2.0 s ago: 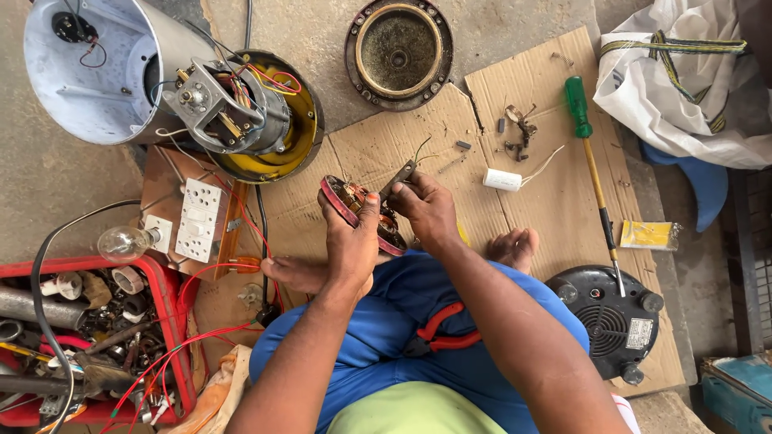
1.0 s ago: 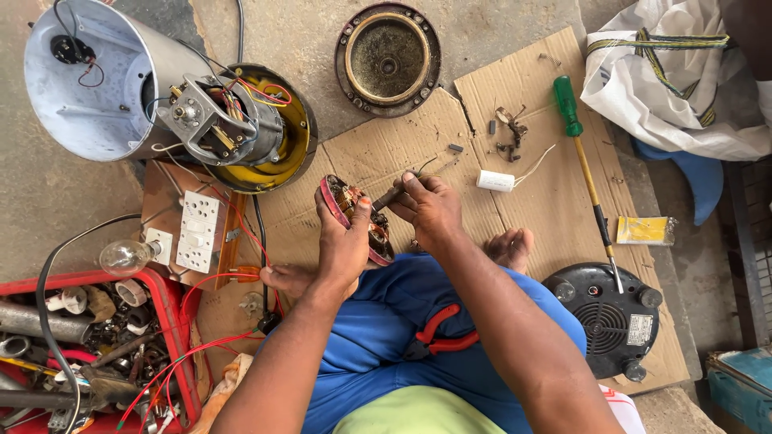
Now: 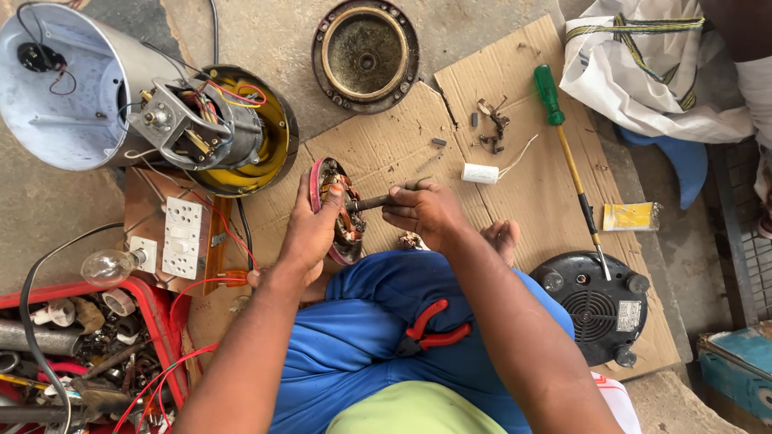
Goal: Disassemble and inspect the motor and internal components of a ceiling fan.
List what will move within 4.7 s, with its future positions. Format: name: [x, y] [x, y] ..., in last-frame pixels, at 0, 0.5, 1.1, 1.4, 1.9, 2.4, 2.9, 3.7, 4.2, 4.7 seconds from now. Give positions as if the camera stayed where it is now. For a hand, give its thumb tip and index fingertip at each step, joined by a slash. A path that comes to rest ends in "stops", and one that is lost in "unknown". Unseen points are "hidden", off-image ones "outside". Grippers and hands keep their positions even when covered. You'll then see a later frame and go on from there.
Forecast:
copper-wound fan stator with shaft: [345, 210] [345, 208] [352, 200] [355, 193] [354, 187] [355, 190] [327, 213] [357, 214] stops
round maroon fan cover with deep rim: [329, 211] [330, 209] [346, 198] [349, 190] [349, 183] [351, 185] [322, 216] [356, 215] stops
left hand: [339, 188]/[320, 166] [334, 184]/[318, 166] [339, 151]/[339, 158] [341, 142]/[340, 153] [336, 136]/[346, 153] [338, 141]/[343, 146] [267, 188]/[281, 220] [319, 245]/[321, 243] [238, 291]/[242, 281] [133, 342]/[127, 340]
right hand: [396, 190]/[395, 189] [390, 200]/[390, 203] [374, 202]/[371, 203] [381, 196]/[374, 201] [384, 193]/[376, 198] [384, 193]/[379, 201] [465, 167]/[459, 160] [498, 220]/[497, 217] [477, 308]/[483, 289] unknown

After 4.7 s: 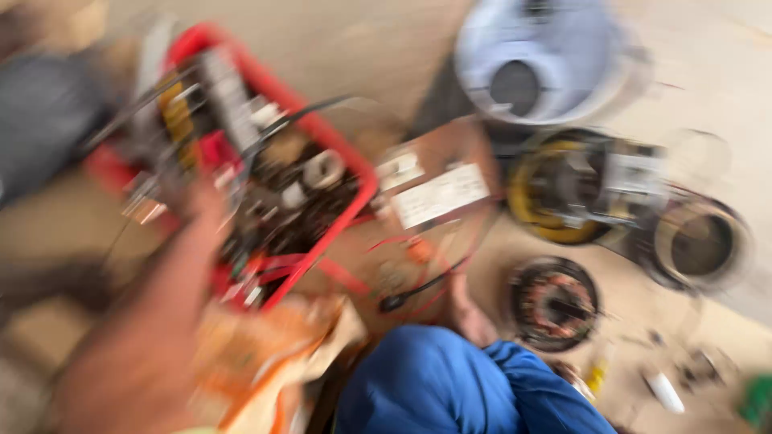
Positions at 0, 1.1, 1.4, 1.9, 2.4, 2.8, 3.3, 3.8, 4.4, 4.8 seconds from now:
copper-wound fan stator with shaft: [556, 305] [556, 305] [556, 305] [556, 305] [556, 305] [525, 277] [554, 282] [548, 287] [560, 297] [520, 290]
red-headed hammer with metal handle: hidden hidden hidden hidden outside outside [730, 382] outside outside [668, 350]
left hand: [210, 173]/[201, 163] outside/[654, 428] outside/[640, 402] [628, 386]/[619, 338] [556, 304]/[546, 276] [579, 290]/[555, 289] [588, 278]/[564, 293] [580, 289]/[560, 300] [578, 285]/[558, 296] [491, 232]/[462, 258]

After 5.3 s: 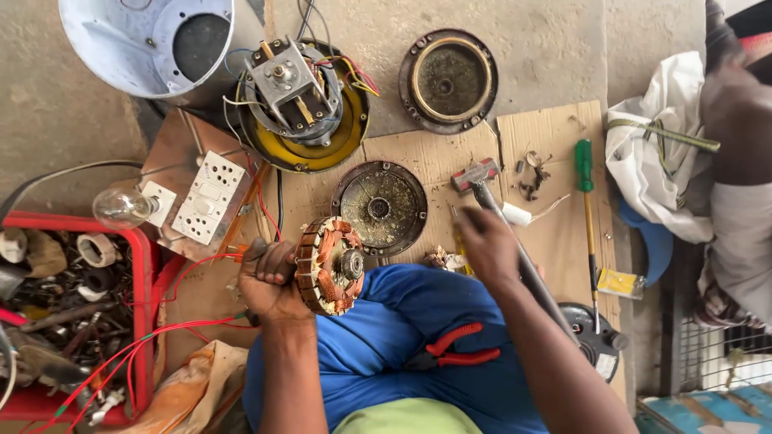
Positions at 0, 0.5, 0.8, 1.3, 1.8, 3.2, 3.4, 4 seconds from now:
copper-wound fan stator with shaft: [329, 265] [332, 287] [322, 284] [338, 271] [355, 270] [360, 253] stops
round maroon fan cover with deep rim: [380, 209] [373, 212] [397, 188] [524, 132] [539, 139] [559, 134] stops
left hand: [256, 240]/[254, 275] [259, 251]/[254, 290] [247, 256]/[243, 296] [273, 234]/[262, 273] [302, 228]/[289, 265] [338, 190]/[352, 210] [339, 193]/[352, 213] [337, 187]/[342, 208]
right hand: [457, 221]/[467, 208] [410, 226]/[411, 217] [439, 214]/[439, 201] [521, 179]/[524, 171] [530, 176]/[535, 178] [442, 228]/[398, 224] stops

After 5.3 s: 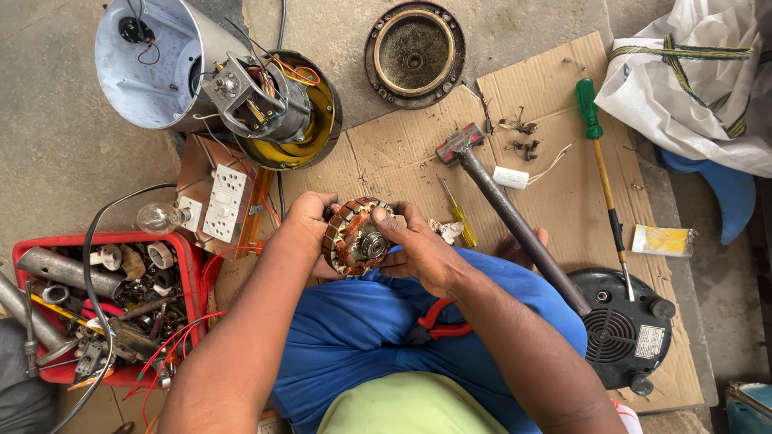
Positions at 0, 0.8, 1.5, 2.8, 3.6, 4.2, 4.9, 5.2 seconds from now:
copper-wound fan stator with shaft: [358, 236] [355, 236] [364, 218] [352, 255] [372, 247] [363, 244] [347, 233] [350, 227]
left hand: [332, 192]/[333, 201] [332, 192]/[335, 203] [331, 154]/[331, 159] [335, 204]/[338, 187] [315, 195]/[331, 193] [378, 220]/[391, 226] [354, 217]/[370, 214] [350, 212]/[366, 205]
right hand: [382, 210]/[387, 208] [381, 211]/[385, 210] [396, 196]/[389, 181] [424, 255]/[412, 167] [403, 272]/[420, 173] [375, 273]/[388, 186] [380, 247]/[381, 215] [420, 193]/[413, 189]

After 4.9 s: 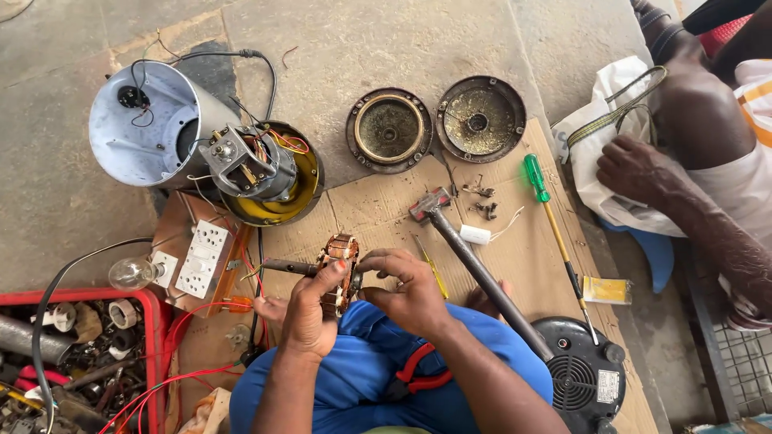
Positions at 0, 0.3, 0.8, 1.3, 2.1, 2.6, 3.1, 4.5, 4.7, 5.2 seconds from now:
copper-wound fan stator with shaft: [337, 274] [337, 270] [342, 263] [345, 250] [325, 235] stops
round maroon fan cover with flat rim: [388, 130] [388, 130] [388, 130] [388, 130] [353, 99] [390, 93] [331, 215] [370, 285] [389, 246] [443, 210]
left hand: [335, 265]/[349, 263] [332, 261]/[345, 255] [339, 253]/[350, 252] [343, 226]/[361, 239] [292, 275]/[317, 277] [299, 276]/[313, 277] [323, 258]/[321, 215] [304, 227]/[339, 256] [274, 263]/[300, 290] [206, 293]/[262, 288]
right hand: [359, 293]/[360, 263] [396, 245]/[388, 242] [404, 238]/[392, 246] [406, 193]/[412, 198] [387, 130]/[386, 126] [422, 116]/[427, 106] [397, 228]/[397, 210] [416, 218]/[386, 283] [443, 186]/[404, 222] [520, 163]/[439, 157]

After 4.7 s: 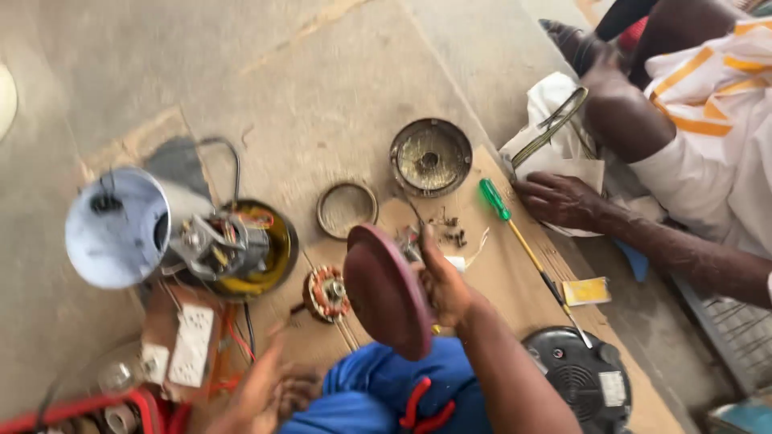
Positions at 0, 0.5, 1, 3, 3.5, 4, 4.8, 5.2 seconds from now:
round maroon fan cover with flat rim: [387, 291] [434, 251] [460, 245] hidden hidden [360, 196] stops
white cylindrical capacitor with wires: [456, 263] hidden hidden [440, 250] [451, 243] [428, 232] [405, 250] [399, 274]
left hand: [275, 325]/[305, 346] [210, 368]/[266, 352] [213, 366]/[268, 352] unknown
right hand: [427, 224]/[398, 264] [494, 196]/[420, 201] [523, 196]/[474, 183] [434, 244]/[433, 235] [446, 251]/[448, 238] [427, 244]/[431, 223] [439, 235]/[426, 232] [434, 226]/[423, 227]

